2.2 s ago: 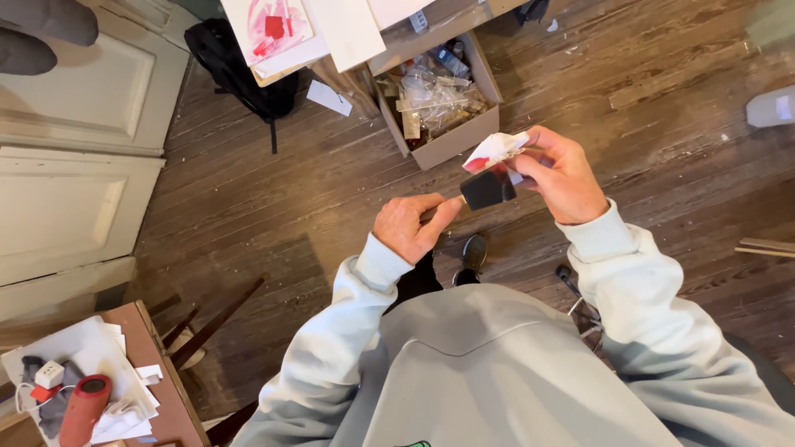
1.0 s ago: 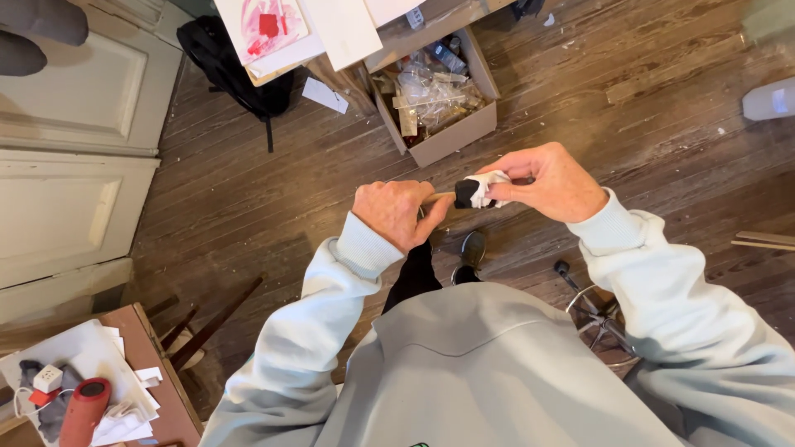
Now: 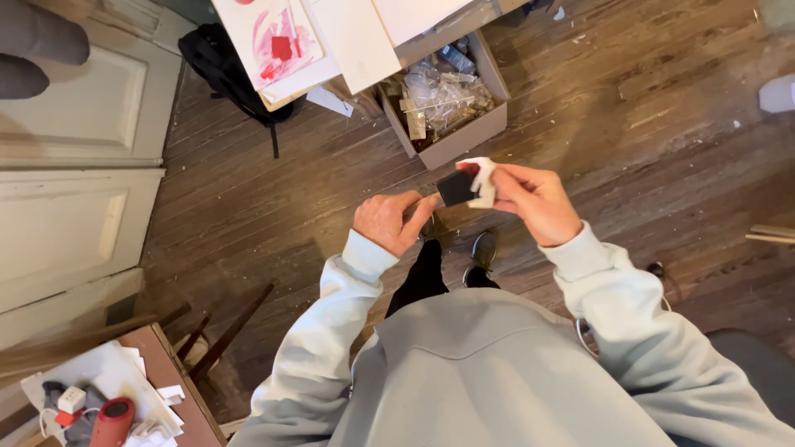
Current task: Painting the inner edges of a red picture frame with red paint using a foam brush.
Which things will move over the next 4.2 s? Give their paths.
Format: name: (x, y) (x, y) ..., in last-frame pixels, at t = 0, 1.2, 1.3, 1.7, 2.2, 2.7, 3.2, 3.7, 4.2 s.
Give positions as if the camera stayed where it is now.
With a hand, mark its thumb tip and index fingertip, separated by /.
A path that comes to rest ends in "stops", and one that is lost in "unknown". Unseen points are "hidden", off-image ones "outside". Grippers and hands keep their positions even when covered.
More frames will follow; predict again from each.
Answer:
black foam brush with wooden handle: (442, 195) (422, 173) (421, 168) (437, 157) (440, 157) (414, 155) (404, 147) (398, 132) (358, 57)
crumpled white tissue with red stains: (482, 180) (446, 144) (446, 136) (463, 135) (534, 186) hidden hidden hidden hidden
left hand: (434, 203)/(417, 218) (412, 179)/(396, 192) (412, 177)/(399, 191) (430, 163)/(413, 181) (431, 168)/(439, 183) (420, 178)/(434, 174) (415, 168)/(428, 165) (418, 147)/(425, 136) (373, 90)/(346, 52)
right hand: (493, 174)/(486, 164) (447, 145)/(448, 129) (461, 130)/(458, 121) (473, 121)/(474, 115) (542, 176)/(548, 174) (549, 70)/(501, 70) (520, 77)/(512, 77) (501, 54)/(506, 103) (365, 98)/(359, 78)

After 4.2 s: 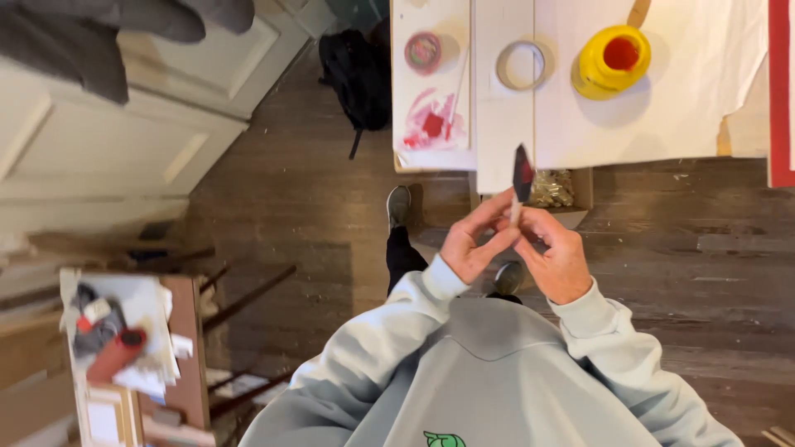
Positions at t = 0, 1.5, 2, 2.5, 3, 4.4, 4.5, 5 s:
black foam brush with wooden handle: (518, 201) (480, 62) (458, 55) (474, 63) (502, 107) (463, 93) (471, 90) (476, 150)
small clear jar of red paint: (425, 56) (424, 66) (423, 53) (416, 30) (416, 30) (381, 66) (374, 76) (395, 91)
round clear jar lid with red-stained rim: (424, 50) (428, 66) (431, 61) (414, 46) outside (425, 1) stops
left hand: (519, 238)/(510, 193) (424, 98)/(432, 61) (419, 96)/(431, 55) (428, 84)/(430, 27) outside (389, 95)/(383, 25) (384, 104)/(376, 34) (394, 117)/(402, 71)
right hand: (506, 234)/(509, 217) (433, 75)/(449, 74) (426, 58)/(440, 62) (443, 53)/(453, 54) (463, 101)/(463, 78) (446, 99)/(459, 103) (448, 97)/(464, 101) (474, 159)/(476, 147)

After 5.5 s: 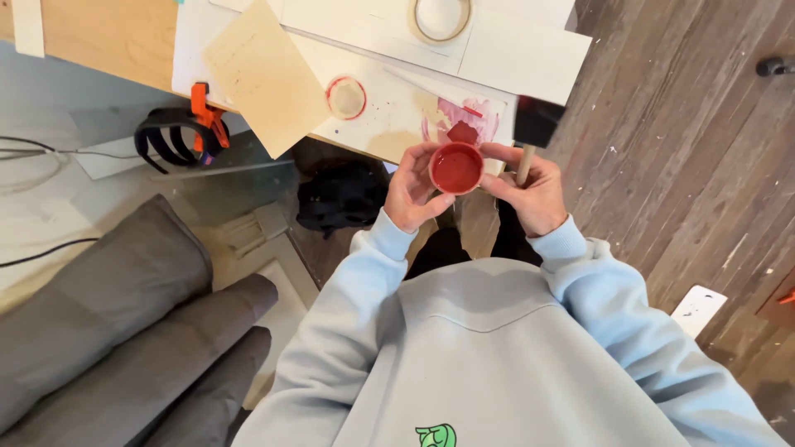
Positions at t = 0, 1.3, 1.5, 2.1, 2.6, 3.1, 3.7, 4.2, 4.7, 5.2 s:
black foam brush with wooden handle: (529, 149) (615, 179) (620, 178) (623, 180) (622, 184) (628, 187) (629, 186) (626, 184) (620, 180) (616, 177)
small clear jar of red paint: (456, 169) (439, 142) (441, 140) stops
left hand: (456, 200)/(438, 141) (444, 163)/(441, 116) stops
right hand: (480, 179)/(491, 148) (638, 195)/(636, 190) (632, 199)/(642, 190) (643, 195)/(647, 190) (647, 192)/(644, 189) (659, 191)/(649, 187) (658, 190)/(648, 186) (654, 187)/(645, 185) (649, 182)/(639, 179) (643, 177)/(634, 175)

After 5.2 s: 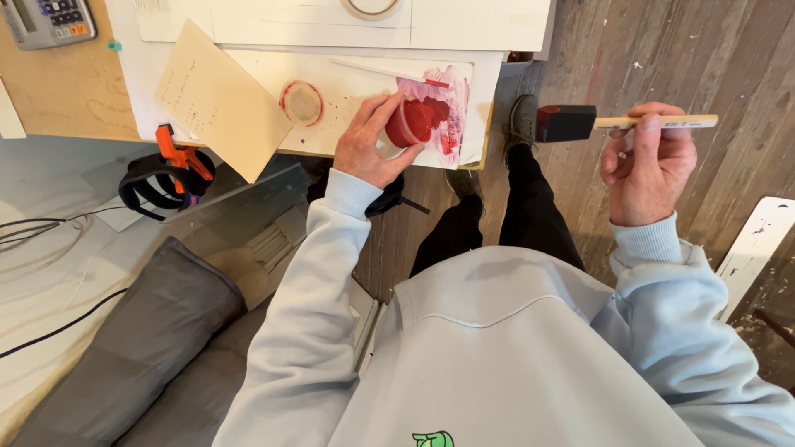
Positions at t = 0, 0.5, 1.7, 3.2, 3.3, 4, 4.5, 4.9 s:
black foam brush with wooden handle: (617, 122) (557, 92) (485, 75) (442, 67) (441, 68) (479, 66) (450, 146) (459, 172)
small clear jar of red paint: (407, 123) (398, 123) (404, 125) (404, 148) (402, 149) (395, 146) (388, 155) (390, 153)
left hand: (419, 147)/(402, 94) (404, 151)/(388, 97) (404, 152)/(390, 101) (405, 176)/(391, 119) (404, 178)/(390, 120) (401, 172)/(381, 119) (400, 180)/(372, 127) (398, 182)/(372, 127)
right hand: (651, 116)/(640, 114) (576, 79)/(561, 80) (500, 62)/(497, 65) (445, 36)/(448, 33) (439, 40)/(444, 36) (480, 37)/(480, 36) (455, 163)/(458, 150) (467, 185)/(458, 176)

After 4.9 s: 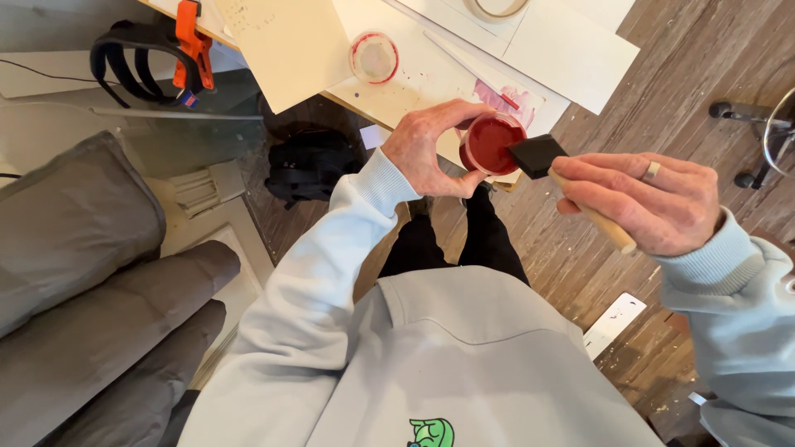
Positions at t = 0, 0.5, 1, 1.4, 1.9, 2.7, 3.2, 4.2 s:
black foam brush with wooden handle: (566, 185) (616, 157) (619, 103) (608, 134) (611, 145) (714, 159) (709, 106) (561, 86)
small clear jar of red paint: (493, 144) (497, 144) (504, 152) (499, 145) (463, 127) (441, 90) stops
left hand: (479, 174)/(494, 113) (484, 175)/(499, 113) (485, 182)/(508, 120) (487, 175)/(498, 115) (457, 155)/(454, 104) (442, 156)/(424, 132) (537, 207)/(536, 203) (523, 193)/(509, 169)
right hand: (563, 200)/(570, 188) (614, 177)/(635, 164) (633, 93)/(642, 64) (624, 123)/(632, 107) (639, 133)/(629, 130) (753, 154)/(733, 151) (726, 93)/(726, 86) (560, 80)/(574, 72)

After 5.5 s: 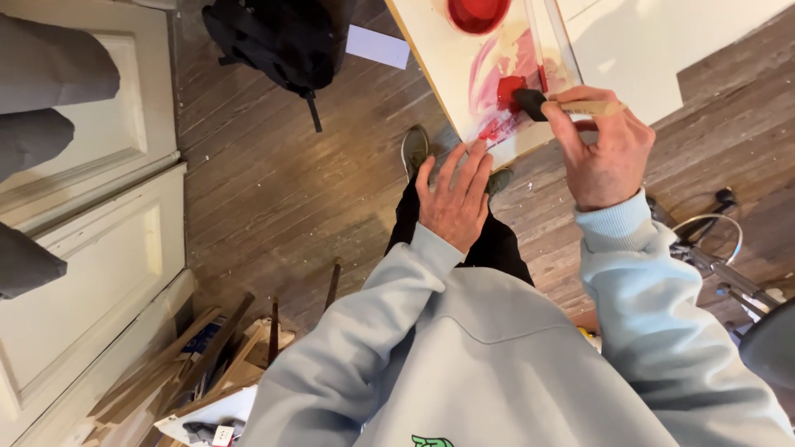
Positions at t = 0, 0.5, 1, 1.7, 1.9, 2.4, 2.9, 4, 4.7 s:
black foam brush with wooden handle: (562, 107) (595, 96) (577, 109) (544, 126) (590, 109) (584, 101) (548, 128) outside outside
left hand: (483, 187)/(488, 154) (482, 186)/(487, 155) (481, 191)/(486, 154) (483, 189)/(488, 154) (484, 192)/(488, 155) (482, 194)/(487, 156) (485, 193)/(489, 154) outside outside
right hand: (547, 105)/(570, 101) (607, 81)/(617, 75) (566, 104)/(591, 98) (530, 132)/(536, 124) (579, 105)/(595, 98) (589, 93)/(606, 87) (543, 129)/(554, 124) outside outside

